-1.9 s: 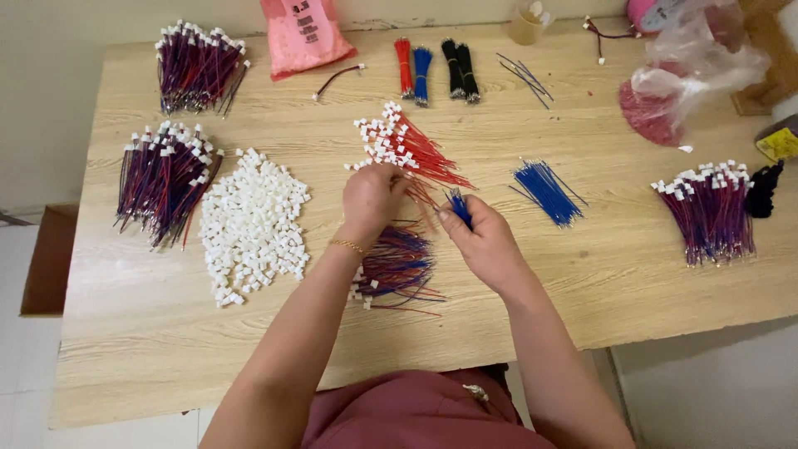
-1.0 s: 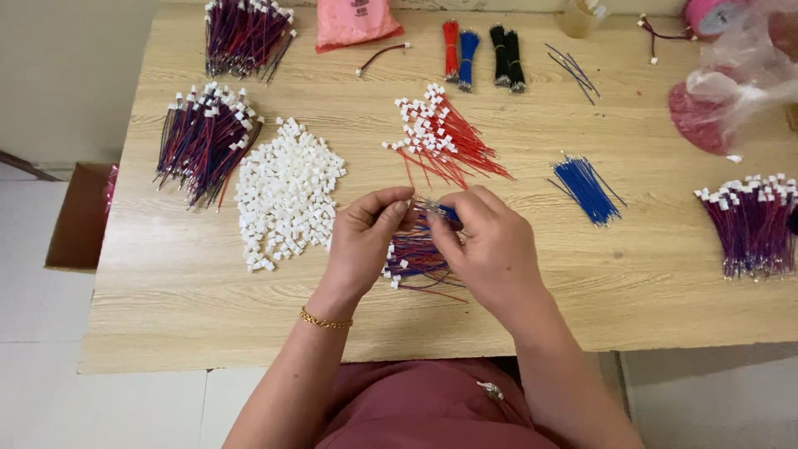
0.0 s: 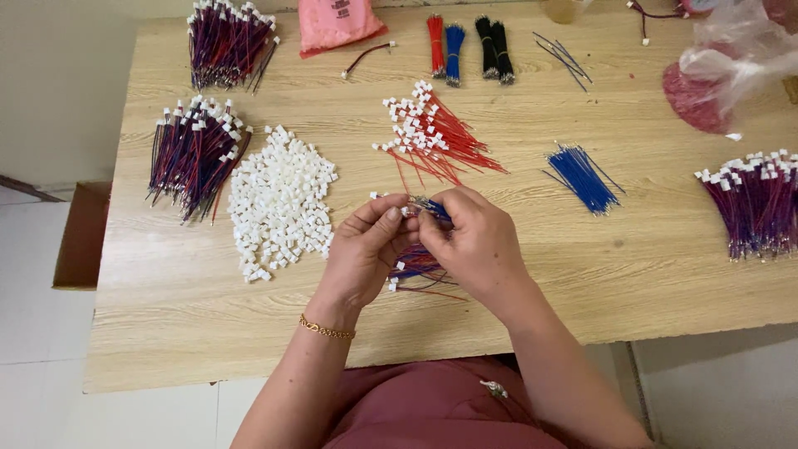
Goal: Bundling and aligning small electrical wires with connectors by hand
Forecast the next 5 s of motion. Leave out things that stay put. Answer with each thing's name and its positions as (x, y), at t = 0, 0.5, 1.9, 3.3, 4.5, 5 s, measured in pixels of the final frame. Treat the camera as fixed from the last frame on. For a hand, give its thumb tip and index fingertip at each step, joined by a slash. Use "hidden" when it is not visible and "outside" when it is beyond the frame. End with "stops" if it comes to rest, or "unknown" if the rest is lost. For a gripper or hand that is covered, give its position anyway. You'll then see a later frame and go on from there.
bunch of blue wires: (435, 210) (428, 214) (463, 179) (452, 214) (436, 210) (501, 161)
red wire with white connector: (408, 163) (408, 163) (417, 167) (419, 211) (417, 207) hidden
left hand: (396, 213)/(404, 199) (403, 215)/(408, 204) (397, 147)/(393, 140) (403, 202)/(412, 192) (411, 199)/(416, 196) (381, 148)/(380, 138)
right hand: (424, 216)/(430, 211) (416, 218)/(423, 213) (451, 176)/(451, 187) (431, 219)/(437, 216) (422, 214)/(432, 206) (488, 162)/(478, 162)

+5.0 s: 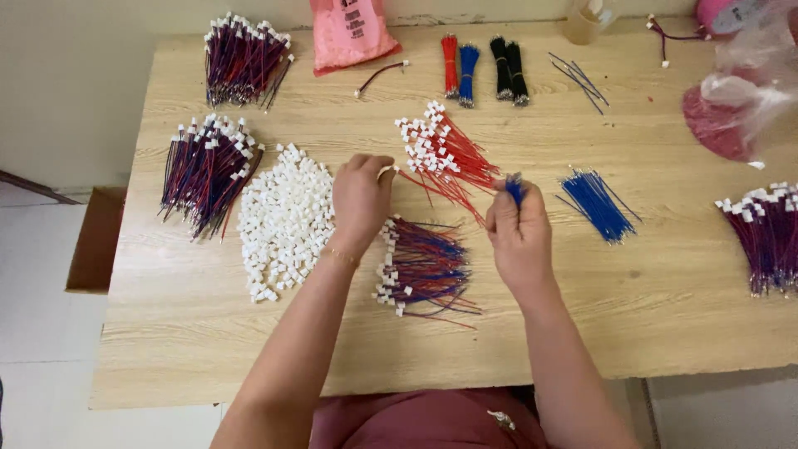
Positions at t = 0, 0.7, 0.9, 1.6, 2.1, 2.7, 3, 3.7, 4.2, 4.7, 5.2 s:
bunch of blue wires: (515, 192) (478, 217) (471, 231) (473, 243) (473, 241) (461, 242) (466, 226) (485, 206) (468, 238) (465, 244) (476, 241)
red wire with white connector: (426, 186) (438, 191) (441, 220) (441, 239) (435, 238) (439, 235) (437, 235) hidden hidden hidden hidden
red wire with white connector: hidden hidden hidden hidden hidden hidden hidden (437, 189) (438, 228) (439, 241) (441, 237)
left hand: (393, 171)/(392, 160) (412, 192)/(415, 183) (435, 219)/(440, 209) (429, 235)/(439, 231) (422, 228)/(433, 221) (430, 231)/(438, 224) (420, 228)/(424, 223) (414, 182)/(412, 175) (433, 228)/(433, 216) (433, 230)/(435, 225) (430, 235)/(438, 222)
right hand: (502, 193)/(491, 192) (454, 216)/(456, 224) (450, 229)/(451, 229) (448, 242)/(451, 241) (452, 244)/(453, 242) (442, 244)/(449, 237) (455, 231)/(445, 234) (472, 205)/(469, 217) (449, 233)/(449, 236) (449, 242)/(449, 245) (455, 242)/(460, 238)

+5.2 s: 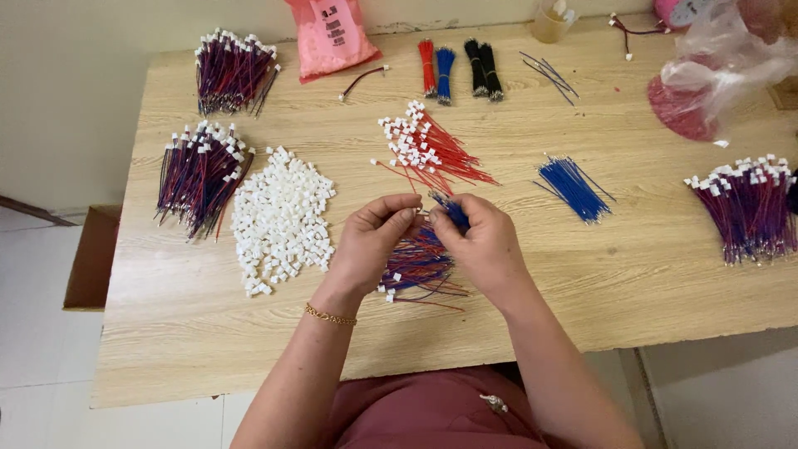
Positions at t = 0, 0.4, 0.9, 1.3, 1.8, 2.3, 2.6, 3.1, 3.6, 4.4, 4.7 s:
bunch of blue wires: (454, 213) (447, 214) (441, 214) (435, 216) (488, 170) (466, 184) (456, 194) (444, 220) (454, 219) (441, 221) (438, 221)
red wire with white connector: (404, 175) (404, 175) (404, 175) (404, 175) (404, 175) (403, 177) (398, 183) (423, 217) stops
left hand: (411, 212)/(419, 201) (402, 212)/(408, 198) (402, 211)/(407, 199) (408, 213)/(412, 203) (379, 191)/(379, 181) (376, 169)/(375, 164) (369, 181)/(367, 173) (422, 221)/(421, 217) (412, 222)/(417, 209) (408, 220)/(414, 209) (416, 221)/(421, 211)
right hand: (433, 214)/(439, 211) (428, 217)/(434, 209) (424, 215)/(432, 209) (423, 218)/(427, 207) (474, 171)/(464, 178) (457, 184)/(448, 191) (446, 192)/(443, 210) (436, 221)/(434, 226) (438, 220)/(437, 218) (427, 225)/(434, 226) (427, 225)/(431, 222)

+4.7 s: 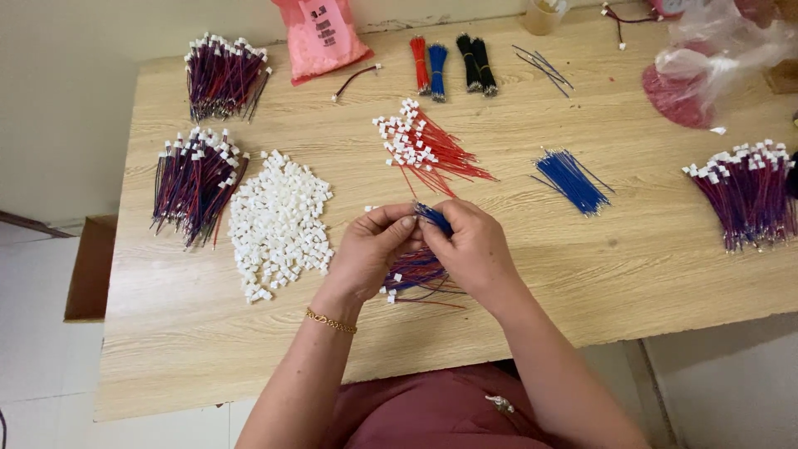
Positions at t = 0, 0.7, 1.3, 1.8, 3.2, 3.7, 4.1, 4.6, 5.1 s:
bunch of blue wires: (435, 220) (470, 172) (445, 193) (438, 213) (442, 215) (437, 215) (441, 200) (490, 166) (477, 172)
red wire with white connector: hidden (416, 171) (410, 176) (413, 207) (411, 217) (414, 215) (417, 216) hidden hidden
left hand: (413, 220)/(417, 210) (392, 168)/(387, 155) (387, 178)/(387, 168) (410, 208)/(412, 200) (400, 215)/(408, 206) (406, 212)/(412, 204) (401, 210)/(405, 202) (414, 167)/(415, 156) (423, 154)/(424, 151)
right hand: (424, 224)/(428, 220) (460, 170)/(455, 183) (432, 195)/(431, 203) (422, 214)/(425, 214) (424, 219)/(427, 215) (418, 218)/(425, 219) (431, 206)/(425, 222) (484, 170)/(475, 177) (469, 172)/(465, 175)

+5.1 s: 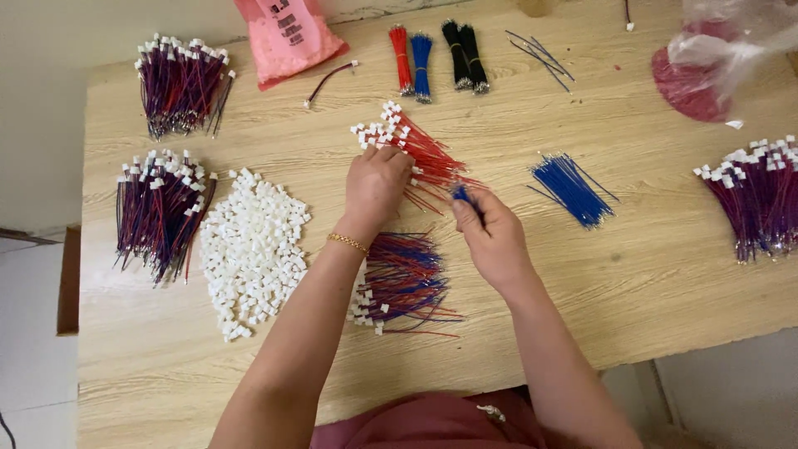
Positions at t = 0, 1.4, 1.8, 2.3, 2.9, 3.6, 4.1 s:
bunch of blue wires: (466, 200) (436, 274) (430, 275) (431, 275) (417, 262) (482, 204) (459, 227)
red wire with white connector: (429, 187) (399, 265) (391, 269) (396, 270) (396, 258) hidden hidden
red wire with white connector: hidden hidden hidden hidden hidden (435, 192) (430, 216)
left hand: (409, 167)/(410, 164) (385, 264)/(389, 248) (376, 262)/(384, 248) (384, 265)/(389, 251) (383, 255)/(388, 242) (415, 188)/(416, 183) (415, 216)/(420, 206)
right hand: (458, 202)/(454, 202) (411, 274)/(419, 269) (407, 282)/(412, 273) (409, 275)/(415, 279) (398, 259)/(405, 263) (475, 206)/(466, 215) (443, 223)/(439, 231)

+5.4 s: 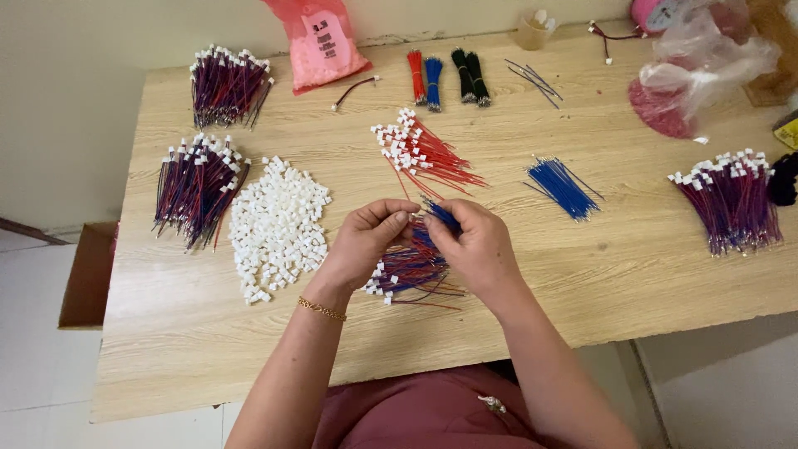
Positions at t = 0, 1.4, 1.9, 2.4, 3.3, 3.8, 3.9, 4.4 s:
bunch of blue wires: (443, 217) (435, 212) (494, 168) (476, 175) (450, 203) stops
red wire with white connector: hidden hidden hidden (437, 179) (429, 200) (431, 210) (430, 210) (426, 214)
left hand: (403, 214)/(412, 208) (409, 213)/(417, 207) (395, 193)/(393, 187) (424, 169)/(409, 168) (422, 202)/(425, 197) (428, 211)/(429, 205) (428, 211)/(429, 207) (418, 210)/(414, 202)
right hand: (427, 219)/(432, 213) (421, 215)/(426, 216) (480, 175)/(468, 180) (473, 178)/(464, 186) (438, 206)/(435, 201) (436, 208)/(434, 213) stops

